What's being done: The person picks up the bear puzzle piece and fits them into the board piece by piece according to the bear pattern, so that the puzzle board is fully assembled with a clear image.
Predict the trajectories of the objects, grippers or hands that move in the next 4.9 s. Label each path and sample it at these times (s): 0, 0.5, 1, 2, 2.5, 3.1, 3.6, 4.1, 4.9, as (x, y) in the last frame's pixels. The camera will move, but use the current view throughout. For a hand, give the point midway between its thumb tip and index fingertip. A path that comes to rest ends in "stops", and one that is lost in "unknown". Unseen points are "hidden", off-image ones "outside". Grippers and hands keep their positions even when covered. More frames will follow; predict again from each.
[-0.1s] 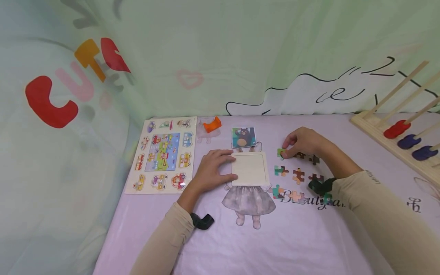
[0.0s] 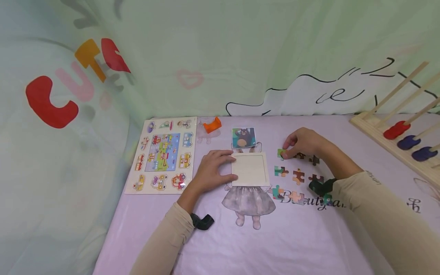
green corner jigsaw piece: (282, 153) (282, 153) (282, 154) (272, 152) (259, 155) (246, 157) (239, 159) stops
right hand: (292, 153) (294, 151) (293, 153) (282, 150) (270, 152) (258, 154) (253, 156) stops

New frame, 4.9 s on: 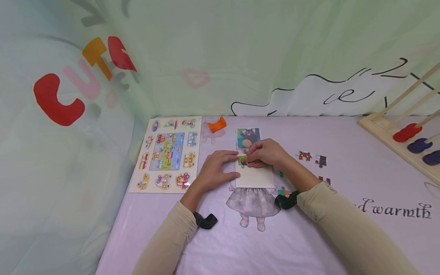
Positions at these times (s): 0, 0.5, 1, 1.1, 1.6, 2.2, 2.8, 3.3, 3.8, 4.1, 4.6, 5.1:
right hand: (256, 158) (257, 158) (256, 161) (257, 161) (257, 162) (257, 162) (257, 163) (257, 162) (258, 162) (259, 161) (277, 147) (300, 145)

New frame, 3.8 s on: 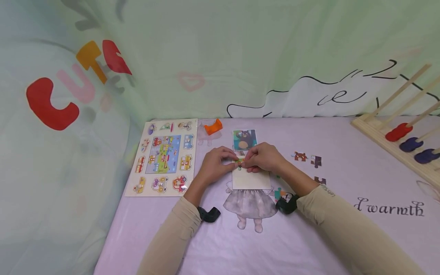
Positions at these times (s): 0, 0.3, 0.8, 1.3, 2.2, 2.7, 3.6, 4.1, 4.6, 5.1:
brown bear-face jigsaw piece: (300, 157) (300, 157) (300, 157) (300, 157) (300, 156) (301, 156) (301, 154) (298, 153) (284, 154) (269, 153)
right hand: (254, 164) (256, 163) (273, 148) (296, 146) (305, 155) (305, 156) (308, 153) (304, 150) (289, 150) (279, 151)

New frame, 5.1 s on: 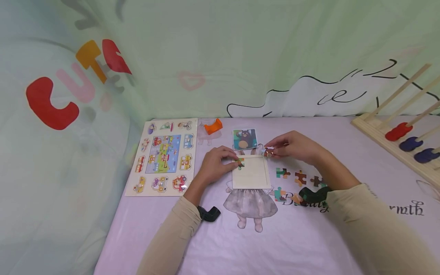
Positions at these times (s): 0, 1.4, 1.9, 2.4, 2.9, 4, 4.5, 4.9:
brown bear-face jigsaw piece: (269, 152) (249, 161) stops
right hand: (279, 150) (262, 157) (262, 158) (262, 158) (264, 160) stops

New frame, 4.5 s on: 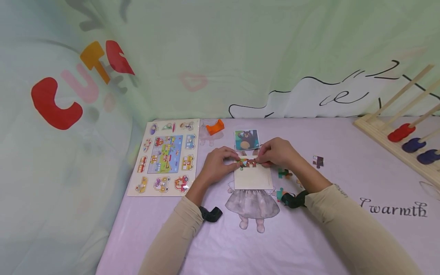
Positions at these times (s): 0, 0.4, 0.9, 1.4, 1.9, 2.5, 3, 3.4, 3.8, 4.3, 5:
right hand: (269, 159) (268, 159) (268, 160) (268, 160) (268, 161) (268, 161) (268, 161) (268, 161) (268, 160) (279, 152) (304, 151)

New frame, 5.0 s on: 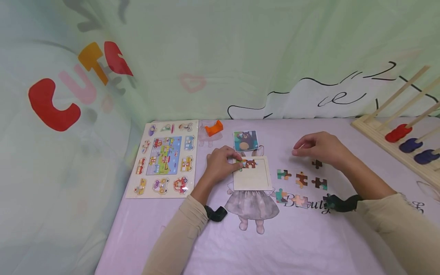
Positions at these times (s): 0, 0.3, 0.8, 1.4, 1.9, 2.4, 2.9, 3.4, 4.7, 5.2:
dark purple corner jigsaw piece: (317, 163) (317, 163) (317, 163) (317, 163) (317, 162) (318, 162) (317, 161) (317, 160) (306, 159) (290, 162)
right hand: (303, 151) (313, 154) (323, 157) (324, 158) (324, 162) (325, 162) (324, 160) (325, 161) (314, 155) (299, 159)

